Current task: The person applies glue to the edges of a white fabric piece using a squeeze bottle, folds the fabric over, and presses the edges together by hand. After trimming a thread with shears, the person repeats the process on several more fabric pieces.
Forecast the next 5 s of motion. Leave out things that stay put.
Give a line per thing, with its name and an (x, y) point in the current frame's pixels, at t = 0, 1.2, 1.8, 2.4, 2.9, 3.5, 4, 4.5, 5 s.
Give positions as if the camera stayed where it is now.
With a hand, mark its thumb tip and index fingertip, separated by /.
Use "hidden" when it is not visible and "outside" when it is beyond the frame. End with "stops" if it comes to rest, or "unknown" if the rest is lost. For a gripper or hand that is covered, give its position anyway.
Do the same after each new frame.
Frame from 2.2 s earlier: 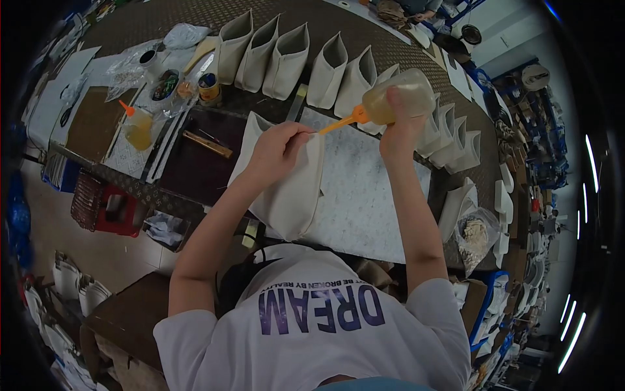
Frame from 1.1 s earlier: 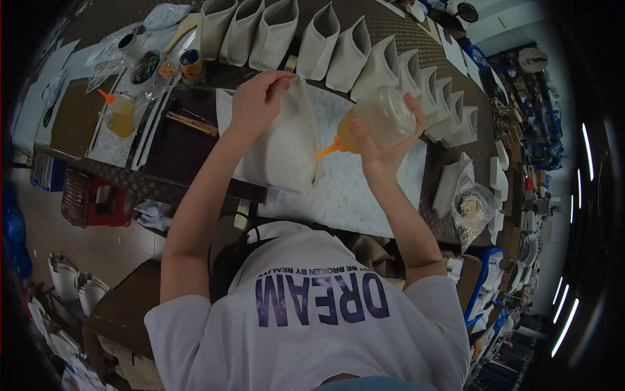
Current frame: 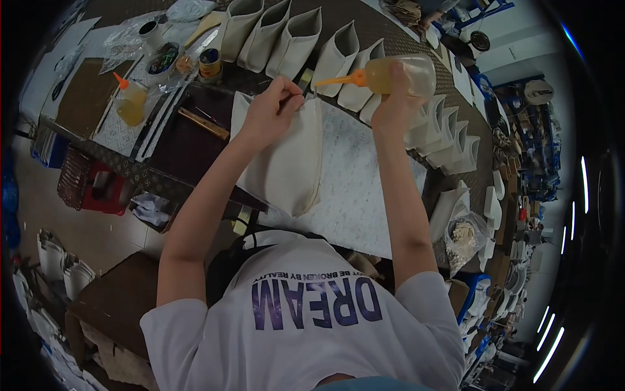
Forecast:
glue squeeze bottle with orange nozzle: (394, 76) (406, 167) (406, 151) (354, 93) (424, 112) (388, 93) (373, 96) (383, 125) (394, 116)
white fabric pouch: (283, 158) (296, 137) (309, 146) (301, 154) (267, 133) (276, 150) stops
left hand: (299, 99)/(294, 95) (299, 114)/(281, 107) (287, 127)/(291, 128) (277, 156)/(289, 144) (262, 142)/(267, 137) (283, 171)/(290, 169) (288, 168)/(296, 166) (286, 166)/(294, 167) (285, 171)/(296, 171)
right hand: (394, 67)/(422, 72) (422, 160)/(412, 154) (420, 151)/(412, 144) (369, 88)/(370, 86) (425, 98)/(432, 92) (380, 88)/(414, 85) (358, 95)/(402, 81) (383, 115)/(403, 113) (379, 111)/(421, 108)

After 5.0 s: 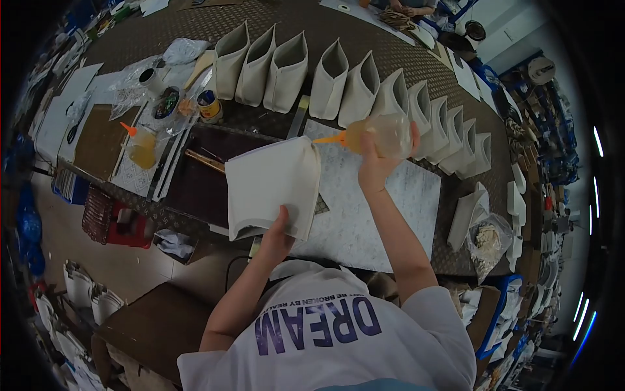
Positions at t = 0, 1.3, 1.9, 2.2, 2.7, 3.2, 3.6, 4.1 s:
glue squeeze bottle with orange nozzle: (377, 136) (363, 189) (368, 135) (368, 165) (404, 175) (400, 114) (376, 114) (368, 116)
white fabric pouch: (273, 186) (275, 183) (274, 184) (275, 182) (279, 177) (285, 211) (283, 214) (277, 211)
left hand: (280, 206)/(294, 203) (280, 195)/(299, 191) (272, 201)/(288, 199) (277, 195)/(294, 193) (299, 220)/(290, 184) (287, 158)/(287, 151) (290, 164)/(291, 159) (285, 159)/(286, 154)
right hand: (359, 134)/(405, 121) (357, 184)/(376, 169) (368, 124)/(386, 128) (366, 156)/(383, 150) (419, 165)/(406, 157) (406, 104)/(418, 97) (374, 107)/(398, 97) (365, 110)/(390, 98)

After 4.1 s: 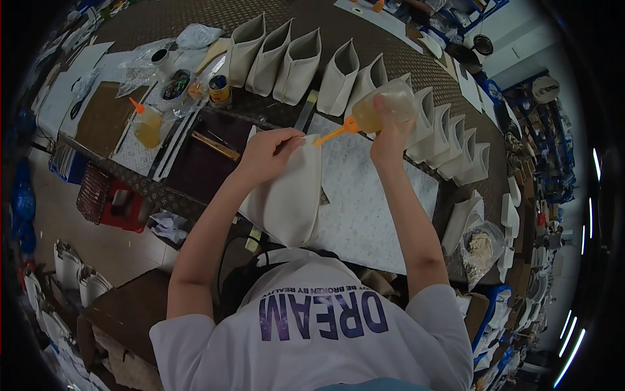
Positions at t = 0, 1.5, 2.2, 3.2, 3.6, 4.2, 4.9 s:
glue squeeze bottle with orange nozzle: (381, 109) (386, 115) (374, 155) (377, 105) (368, 116) (384, 143) (408, 196)
white fabric pouch: (286, 192) (288, 184) (285, 171) (285, 189) (283, 184) (284, 177) (322, 180)
left hand: (299, 142)/(300, 138) (297, 130)/(296, 126) (287, 121)/(286, 116) (291, 140)/(291, 144) (286, 130)/(287, 132) (289, 127)/(289, 127) (324, 132)/(323, 131)
right hand: (380, 102)/(402, 95) (376, 111)/(415, 98) (353, 158)/(406, 132) (381, 97)/(394, 94) (350, 121)/(396, 88) (377, 140)/(398, 119) (420, 194)/(413, 185)

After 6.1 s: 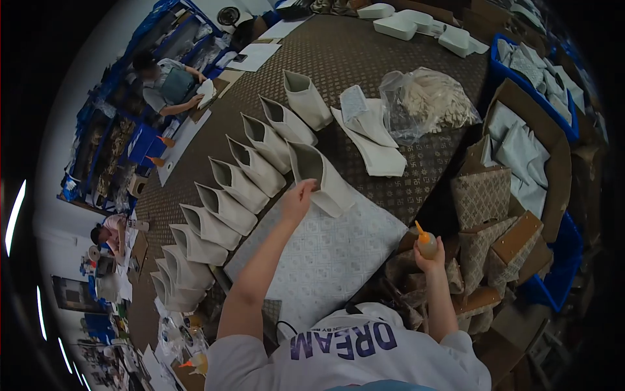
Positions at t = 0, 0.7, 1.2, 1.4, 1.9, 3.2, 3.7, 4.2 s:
glue squeeze bottle with orange nozzle: (427, 245) (429, 239) (438, 247) (440, 252) (383, 238) (309, 260) stops
white fabric pouch: (322, 182) (316, 173) stops
white fabric pouch: (375, 152) (375, 152) (374, 155) (376, 160) (244, 252) (249, 312) stops
small black thread shears: hidden hidden hidden hidden hidden (213, 342) (217, 364) (255, 345)
left hand: (310, 187)/(309, 183) (294, 170)/(289, 162) (369, 155)/(364, 159) (372, 155)/(368, 157) (221, 293)/(224, 281) (211, 343)/(211, 344) (211, 366)/(211, 365) (246, 351)/(249, 350)
right hand: (440, 236)/(428, 236) (443, 230)/(431, 232) (451, 238)/(438, 238) (454, 241)/(440, 240) (387, 226)/(372, 234) (275, 322)/(269, 323) (254, 340)/(255, 339) (253, 341)/(254, 341)

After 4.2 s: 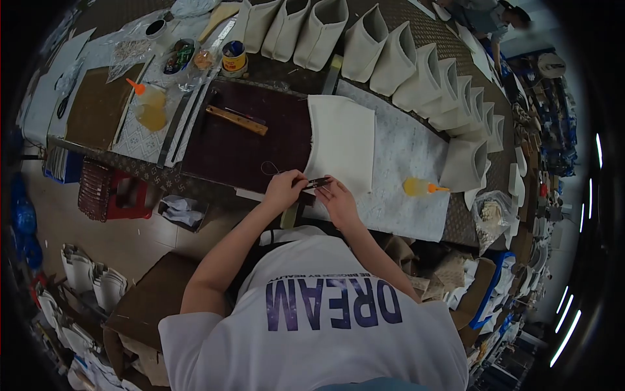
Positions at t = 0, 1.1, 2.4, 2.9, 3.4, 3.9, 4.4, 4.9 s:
white fabric pouch: (342, 144) (342, 151) (343, 152) (345, 152) (360, 153) (180, 121) (114, 230) (128, 190)
small black thread shears: (316, 183) (328, 193) (385, 191) (377, 191) (393, 187) (339, 97) (246, 103) (236, 107)
left hand: (306, 179)/(304, 179) (308, 198)/(303, 192) (242, 195)/(239, 193) (319, 172)/(313, 164) (363, 174)/(354, 163) (115, 186)/(122, 158) (104, 276)/(100, 258) (107, 232)/(116, 201)
right hand: (332, 181)/(323, 178) (336, 178)/(323, 183) (378, 182)/(380, 185) (374, 188)/(369, 192) (395, 185)/(386, 183) (334, 99)/(325, 100) (238, 104)/(243, 93) (224, 98)/(224, 92)

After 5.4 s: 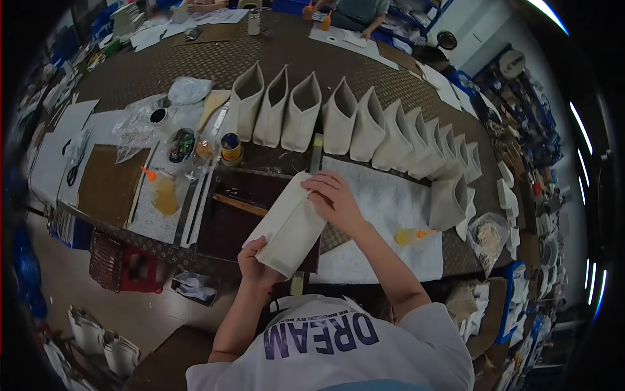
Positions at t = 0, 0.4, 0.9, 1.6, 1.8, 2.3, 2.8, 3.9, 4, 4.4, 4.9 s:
glue squeeze bottle with orange nozzle: (407, 237) (407, 237) (407, 237) (453, 192) (447, 173) (399, 169) (395, 168) (403, 210) (404, 216) (410, 209) (401, 213)
white fabric pouch: (289, 225) (317, 240) (322, 209) (318, 229) (319, 228) (316, 231) (317, 231) (322, 224) stops
left hand: (257, 237)/(276, 222) (272, 243)/(290, 230) (296, 224)/(310, 214) (325, 242)/(325, 237) (329, 243)/(333, 238) (330, 246)/(336, 243) (330, 247)/(335, 243) (334, 236)/(341, 234) stops
right hand: (312, 198)/(306, 188) (342, 222)/(340, 218) (410, 244)/(401, 230) (455, 194)/(464, 175) (453, 175)/(449, 157) (394, 169)/(412, 149) (391, 168)/(408, 149) (403, 206)/(412, 196) (404, 215)/(414, 202) (412, 210)/(409, 199) (396, 212)/(411, 196)

